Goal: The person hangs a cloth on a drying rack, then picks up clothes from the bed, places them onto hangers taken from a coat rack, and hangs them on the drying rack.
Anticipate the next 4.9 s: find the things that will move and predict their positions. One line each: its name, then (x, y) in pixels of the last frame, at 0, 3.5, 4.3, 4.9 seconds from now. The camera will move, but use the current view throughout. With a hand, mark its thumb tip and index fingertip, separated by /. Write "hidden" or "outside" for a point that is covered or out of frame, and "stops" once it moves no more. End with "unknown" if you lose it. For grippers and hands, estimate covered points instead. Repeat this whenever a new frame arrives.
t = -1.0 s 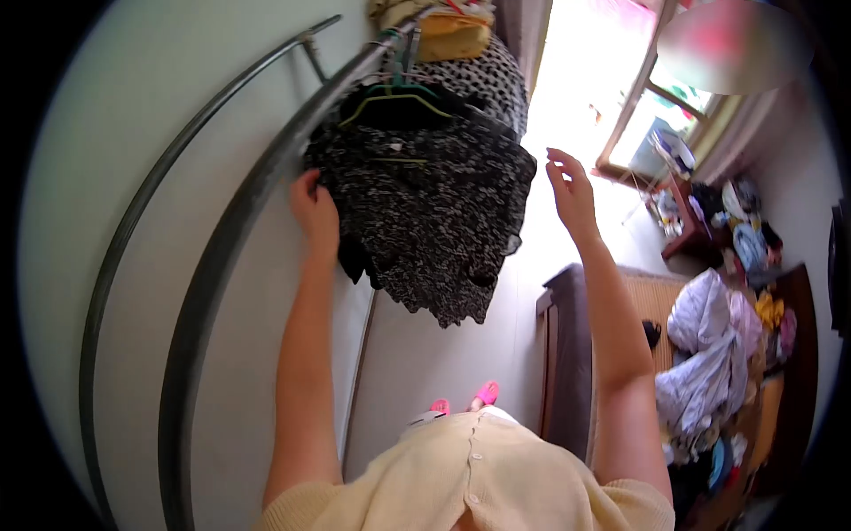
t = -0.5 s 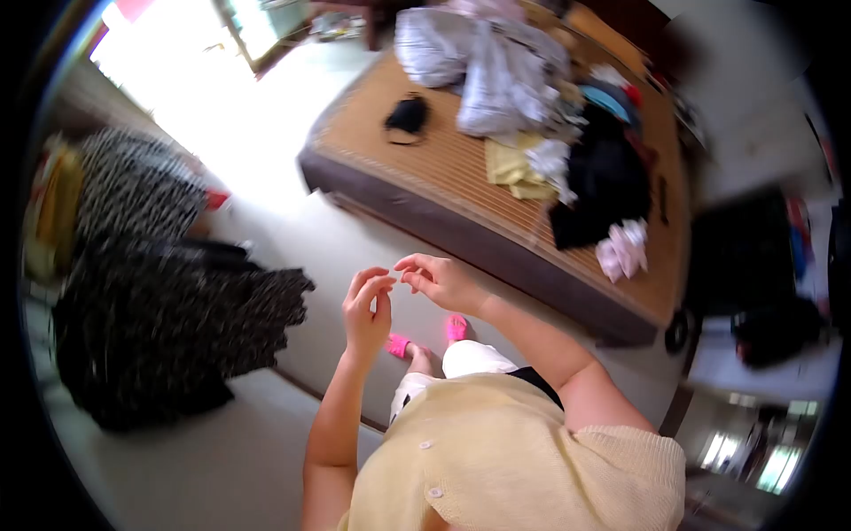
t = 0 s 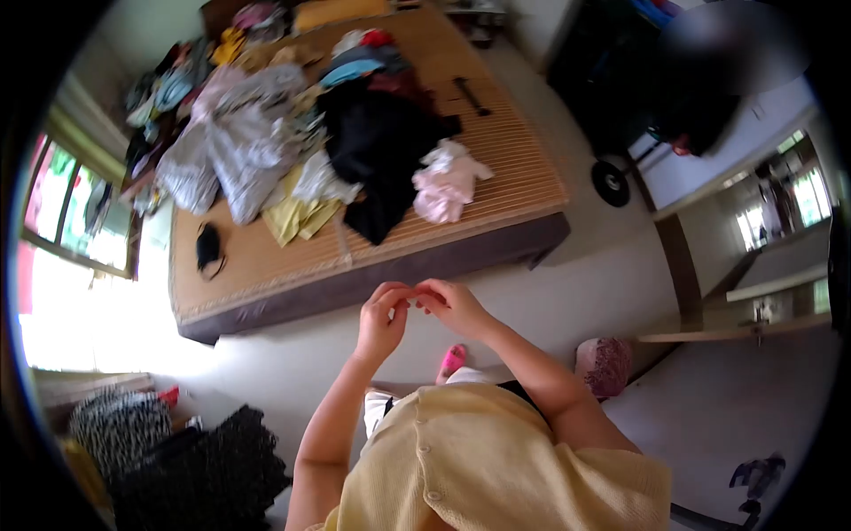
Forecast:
black jacket on a pink hanger: (694, 122) (694, 122) (747, 52) (766, 50)

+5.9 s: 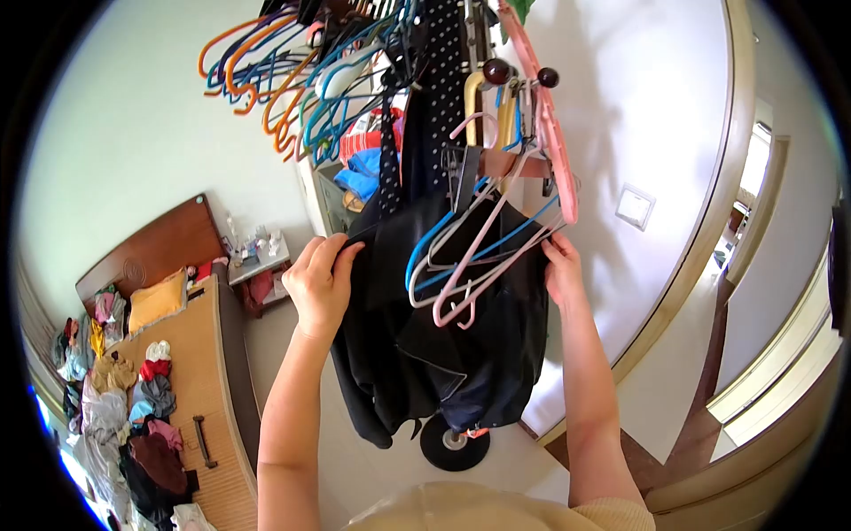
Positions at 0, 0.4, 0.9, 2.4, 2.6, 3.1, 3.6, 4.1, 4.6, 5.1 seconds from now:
black jacket on a pink hanger: (439, 332) (434, 366) (345, 439) hidden hidden hidden hidden hidden hidden hidden
left hand: (355, 245)/(342, 241) (321, 346)/(312, 346) outside unknown
right hand: (545, 243)/(543, 230) (529, 295)/(524, 279) (437, 382)/(419, 358) unknown

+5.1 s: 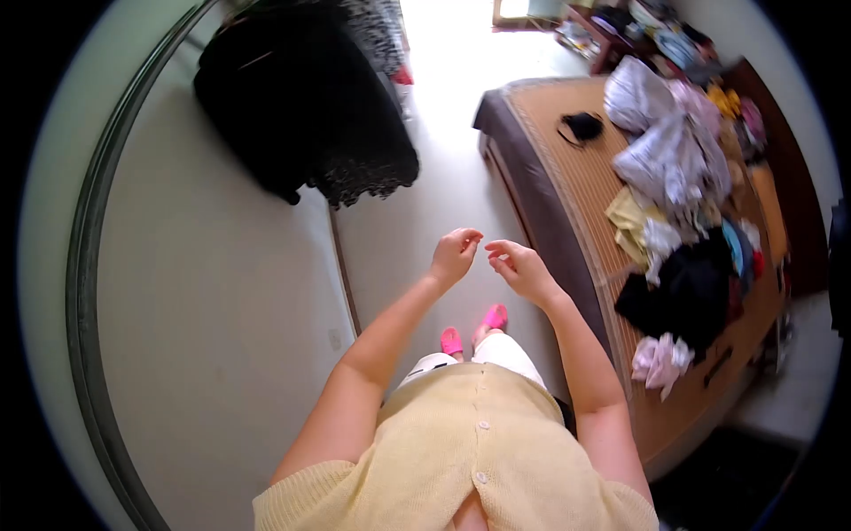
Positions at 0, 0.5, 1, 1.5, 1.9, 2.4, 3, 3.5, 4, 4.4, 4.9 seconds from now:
left hand: (476, 239)/(479, 236) (680, 403)/(681, 400) outside unknown
right hand: (494, 261)/(491, 248) (680, 426)/(685, 417) outside unknown

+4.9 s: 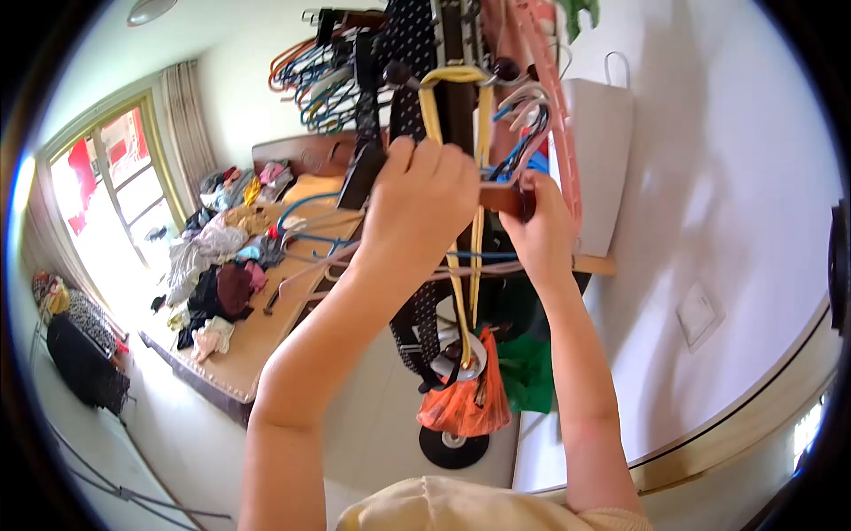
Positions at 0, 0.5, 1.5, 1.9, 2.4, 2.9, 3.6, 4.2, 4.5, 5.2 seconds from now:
bunch of empty hangers: (472, 223) (294, 385) (104, 380) (83, 370) (63, 342) (51, 328) stops
left hand: (448, 186)/(450, 176) (254, 381)/(246, 361) (89, 383)/(85, 376) (73, 375)/(69, 367) (60, 357)/(53, 348) (56, 356)/(53, 350) (61, 353)/(60, 349) (101, 338)/(101, 333) (121, 326)/(122, 321) (151, 316)/(155, 314)
right hand: (505, 208)/(524, 179) (314, 378)/(294, 353) (101, 369)/(94, 361) (80, 357)/(74, 352) (60, 331)/(57, 326) (50, 321)/(48, 316) (53, 327)/(47, 319) (103, 340)/(104, 339) (126, 328)/(127, 329) (201, 300)/(208, 299)

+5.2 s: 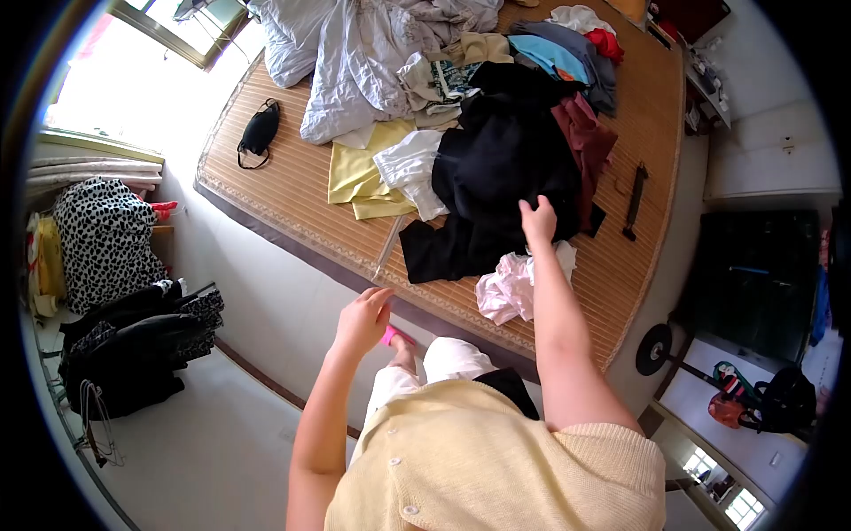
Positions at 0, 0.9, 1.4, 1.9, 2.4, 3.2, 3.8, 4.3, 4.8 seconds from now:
black zippered garment: (485, 192) (444, 238) (424, 249) (452, 201) (452, 201) (442, 203) (454, 217) (439, 210) (423, 217)
left hand: (387, 307)/(393, 291) (383, 285)/(393, 274) (331, 276)/(367, 267) (379, 152)/(371, 137) (389, 256)/(394, 249) (472, 253)/(479, 229) (450, 231)/(451, 233) (408, 219)/(420, 220) (433, 249)/(425, 225)
right hand: (520, 201)/(537, 198) (481, 292)/(479, 255) (437, 278)/(432, 250) (593, 203)/(607, 185) (495, 202)/(500, 202) (494, 299)/(496, 298) (509, 318)/(511, 314) (474, 262)/(469, 247) (444, 244)/(445, 241)

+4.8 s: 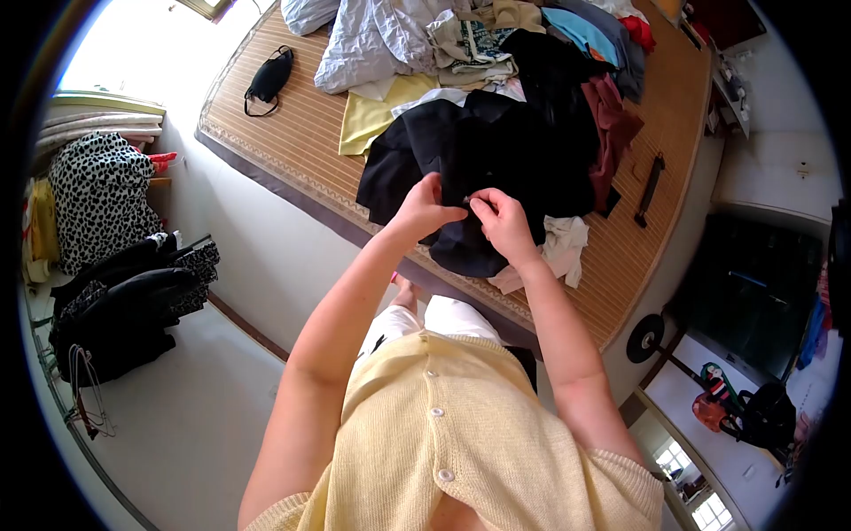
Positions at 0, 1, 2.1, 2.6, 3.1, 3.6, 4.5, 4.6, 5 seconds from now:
black zippered garment: (452, 173) (446, 179) (458, 185) (449, 196) (405, 237) (125, 405) (147, 462) (137, 465) (136, 443)
left hand: (459, 207)/(450, 181) (441, 217)/(434, 217) (368, 189)/(376, 187) (359, 239)/(367, 208) (250, 250)/(252, 225) (82, 418)/(77, 412) (142, 480)/(148, 479) (131, 472)/(134, 471) (133, 455)/(138, 451)
right hand: (471, 202)/(471, 200) (454, 210)/(447, 207) (454, 262)/(458, 259) (474, 251)/(496, 235) (602, 121)/(554, 107) unknown

